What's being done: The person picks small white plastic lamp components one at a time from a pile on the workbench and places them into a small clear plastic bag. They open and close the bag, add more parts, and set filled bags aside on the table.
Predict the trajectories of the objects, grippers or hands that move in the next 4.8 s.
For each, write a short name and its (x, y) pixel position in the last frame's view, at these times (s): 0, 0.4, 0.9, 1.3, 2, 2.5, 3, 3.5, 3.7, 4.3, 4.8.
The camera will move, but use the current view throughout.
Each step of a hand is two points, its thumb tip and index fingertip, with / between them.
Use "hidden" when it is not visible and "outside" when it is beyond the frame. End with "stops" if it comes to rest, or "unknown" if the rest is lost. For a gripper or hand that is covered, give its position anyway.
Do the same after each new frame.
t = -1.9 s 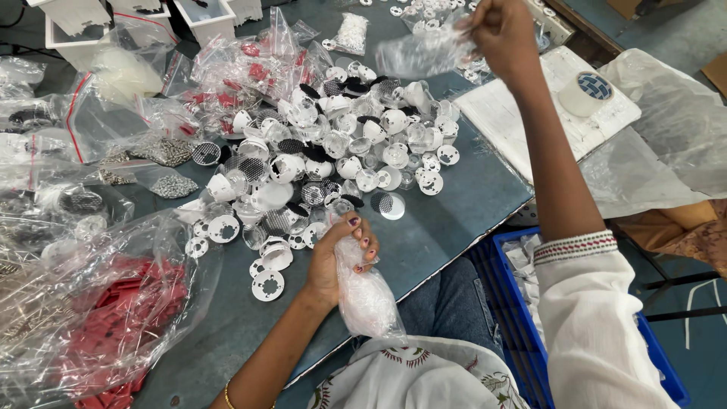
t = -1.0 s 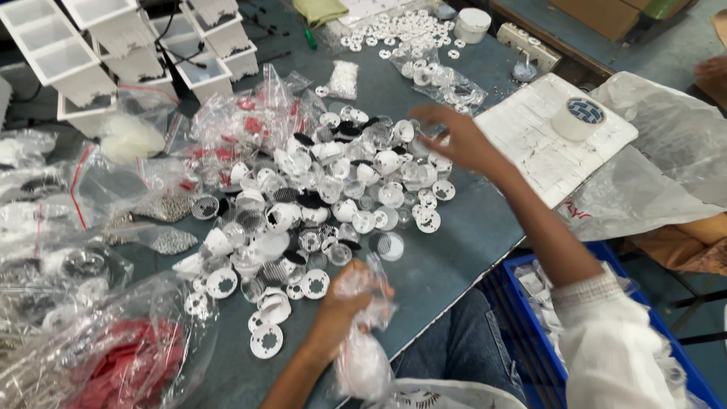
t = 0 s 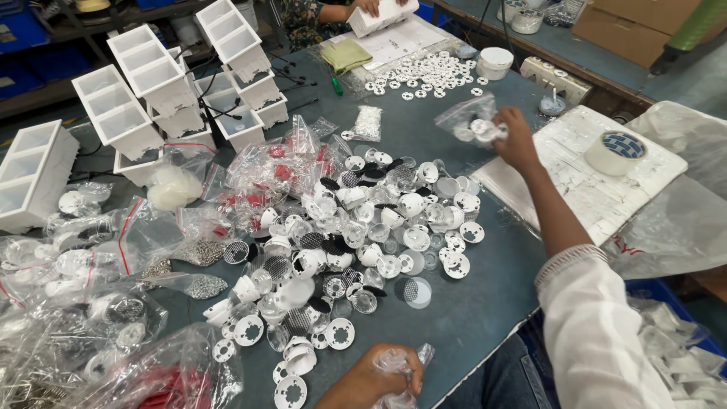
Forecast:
bunch of crumpled clear plastic bags: (398, 386) outside outside outside outside outside outside outside outside outside outside
small clear zip bag for lamp parts: (471, 122) (546, 123) (576, 124) (574, 176) (472, 406) outside (434, 398) (415, 378) (413, 384) stops
small clear zip bag for lamp parts: (529, 164) (546, 166) (536, 175) (519, 186) stops
left hand: (405, 389)/(413, 384) outside outside outside outside/(432, 408) (415, 407)/(415, 398) outside/(429, 387) outside/(400, 406) outside outside outside
right hand: (493, 136)/(494, 116) (525, 148)/(544, 138) (543, 121)/(568, 141) (584, 219)/(576, 196) outside outside/(453, 404) outside/(446, 380) outside outside outside outside

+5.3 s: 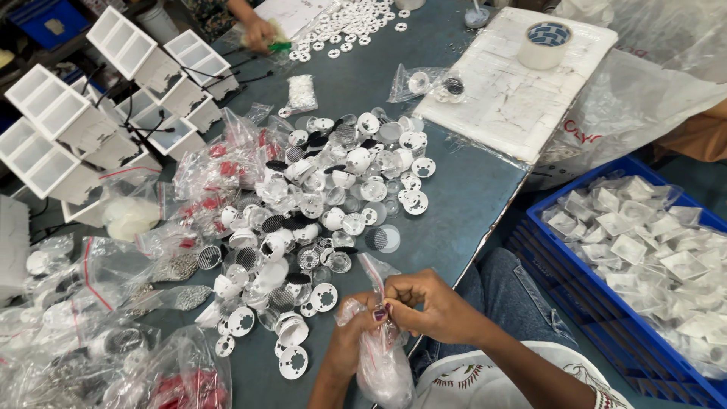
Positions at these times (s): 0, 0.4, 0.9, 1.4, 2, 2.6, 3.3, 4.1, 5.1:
bunch of crumpled clear plastic bags: (382, 364) (373, 361) (370, 356) (370, 365) (374, 370) (375, 373) (370, 367) (372, 362) (368, 358)
small clear zip bag for lamp parts: (379, 286) (365, 285) (368, 280) (370, 285) (375, 291) (375, 295) (372, 294) (371, 292) (385, 307)
left hand: (378, 314)/(376, 324) (368, 310)/(375, 307) (366, 292)/(368, 284) (378, 311)/(378, 303) (376, 309)/(378, 312) (367, 314)/(369, 321) (378, 315)/(378, 288) (371, 314)/(371, 295) (362, 304)/(354, 297)
right hand: (387, 306)/(395, 317) (379, 297)/(389, 312) (377, 300)/(386, 306) (373, 309)/(393, 315) (383, 308)/(389, 320) (381, 311)/(389, 328) (385, 306)/(393, 324) (383, 309)/(394, 314) (402, 295)/(400, 279)

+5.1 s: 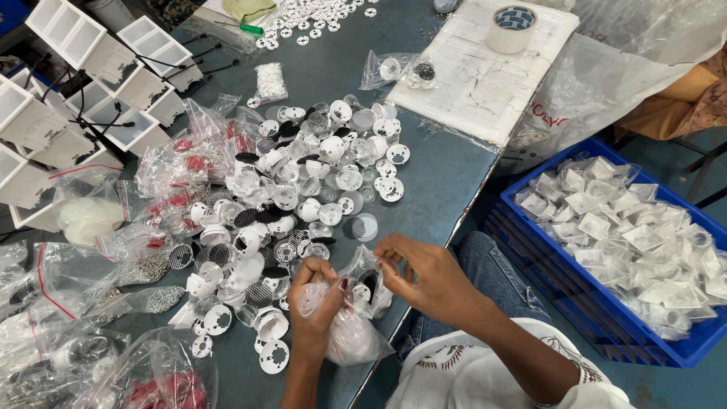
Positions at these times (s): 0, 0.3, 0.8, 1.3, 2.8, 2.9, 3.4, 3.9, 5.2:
bunch of crumpled clear plastic bags: (350, 335) (347, 334) (351, 331) (387, 324) (359, 321) (357, 324) (359, 339) (358, 345) (362, 328)
small clear zip bag for lamp parts: (365, 284) (365, 285) (375, 294) (399, 277) (311, 103) (306, 106) (305, 112) (279, 102) (333, 248)
left hand: (342, 284)/(333, 277) (336, 286)/(328, 277) (335, 292)/(328, 281) (365, 283)/(353, 276) (349, 251)/(357, 249) (348, 254)/(356, 253) (353, 266)/(359, 262) (351, 269)/(359, 264) (318, 260)/(344, 246)
right hand: (380, 271)/(378, 255) (387, 267)/(387, 257) (417, 276)/(396, 268) (410, 243)/(392, 251) (346, 64)/(332, 81) (335, 71)/(325, 83) (314, 72)/(332, 90) (274, 47)/(282, 51) (378, 237)/(366, 239)

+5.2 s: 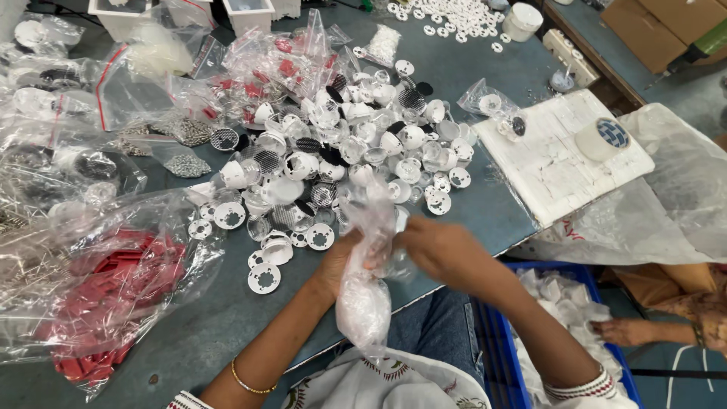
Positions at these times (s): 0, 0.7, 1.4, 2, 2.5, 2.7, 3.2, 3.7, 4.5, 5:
bunch of crumpled clear plastic bags: (362, 304) (386, 304) (380, 327) (365, 332) (380, 371) (381, 374) (391, 387) (403, 384) (421, 319) (425, 319)
small clear zip bag for lamp parts: (494, 110) (498, 107) (441, 266) (413, 275) (393, 275) (387, 278) (389, 289) (383, 294) (390, 290) (394, 287)
left hand: (361, 229)/(384, 230) (393, 254)/(404, 230) (434, 278)/(434, 252) (421, 291)/(423, 286) (424, 301)/(426, 301) (422, 318)/(420, 316) (425, 327)/(421, 335) (421, 318)/(418, 328) (444, 297)/(425, 292) (441, 292)/(426, 287)
right hand: (420, 242)/(409, 237) (511, 115)/(528, 106) (494, 274)/(480, 276) (464, 271)/(445, 268) (470, 312)/(459, 308) (473, 320)/(462, 321) (456, 319)/(446, 333) (444, 311)/(437, 327) (481, 319)/(491, 324) (498, 310)/(494, 290)

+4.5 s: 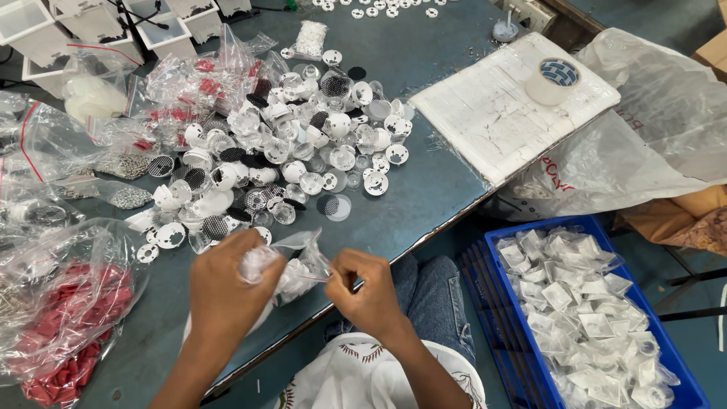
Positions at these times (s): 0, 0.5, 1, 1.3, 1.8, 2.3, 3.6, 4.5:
bunch of crumpled clear plastic bags: (257, 284) (257, 283) (266, 285) (258, 275) (243, 283) (228, 284) (218, 301) (235, 295)
small clear zip bag for lamp parts: (298, 268) (310, 264) (323, 244) (320, 221) (348, 137) (299, 98) (253, 51) (332, 95)
left hand: (281, 260)/(261, 258) (276, 256)/(256, 253) (271, 230)/(261, 244) (251, 209)/(247, 219) (246, 223)/(244, 230) (232, 221)/(230, 229) (229, 233)/(229, 240) (243, 223)/(263, 228)
right hand: (329, 275)/(340, 278) (349, 264)/(350, 247) (356, 247)/(311, 233) (362, 219)/(336, 216) (387, 141)/(373, 134) (327, 74)/(326, 86) outside (386, 55)/(385, 55)

